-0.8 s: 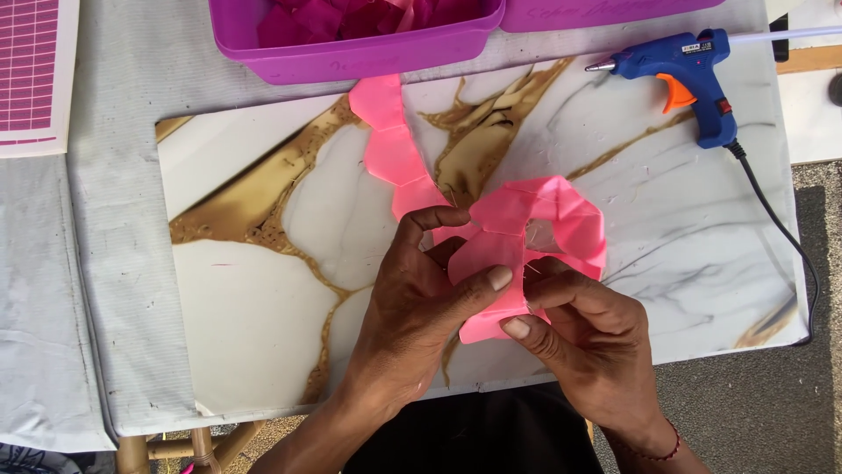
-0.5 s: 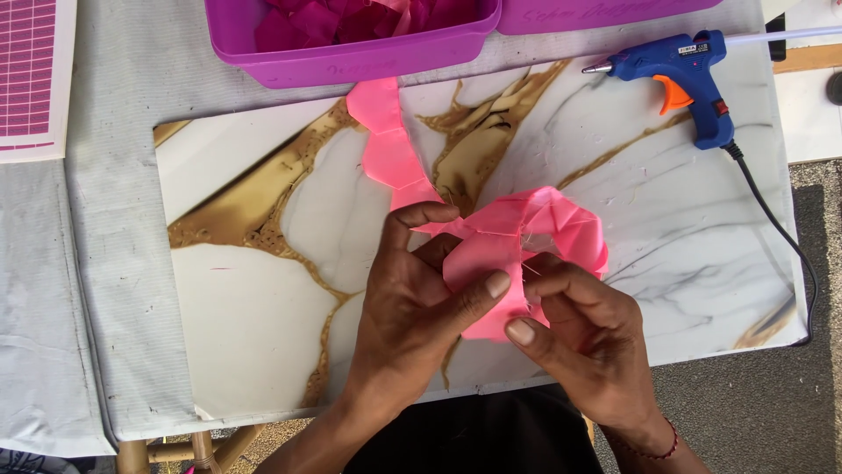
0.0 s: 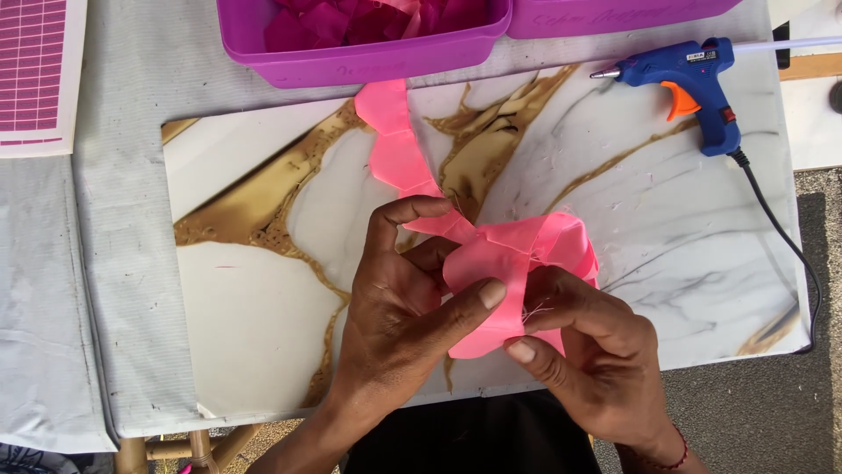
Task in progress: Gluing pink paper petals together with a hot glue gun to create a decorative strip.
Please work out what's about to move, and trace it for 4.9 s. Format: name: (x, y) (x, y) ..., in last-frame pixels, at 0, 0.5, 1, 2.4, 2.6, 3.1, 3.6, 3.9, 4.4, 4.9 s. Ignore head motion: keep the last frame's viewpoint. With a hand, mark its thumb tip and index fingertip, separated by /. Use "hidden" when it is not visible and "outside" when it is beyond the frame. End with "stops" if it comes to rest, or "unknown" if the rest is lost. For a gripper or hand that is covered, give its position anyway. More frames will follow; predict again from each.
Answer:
pink petal strip: (520, 244) (518, 247) (520, 254) (569, 225) (544, 225) (512, 232) (542, 241) (507, 264) (596, 286) (470, 268)
left hand: (495, 290)/(451, 213) (504, 291)/(460, 220) (489, 300)/(446, 234) (519, 338)/(444, 226) (508, 293)/(438, 214) (508, 292)/(449, 218) (528, 355)/(483, 241) (496, 328)/(471, 232) (491, 339)/(462, 254) (436, 318)/(436, 225)
right hand: (513, 343)/(520, 324) (516, 330)/(514, 320) (519, 316)/(528, 298) (591, 287)/(558, 232) (577, 263)/(538, 219) (542, 259)/(516, 219) (566, 257)/(568, 177) (560, 219)/(516, 188) (668, 261)/(583, 192) (539, 251)/(489, 205)

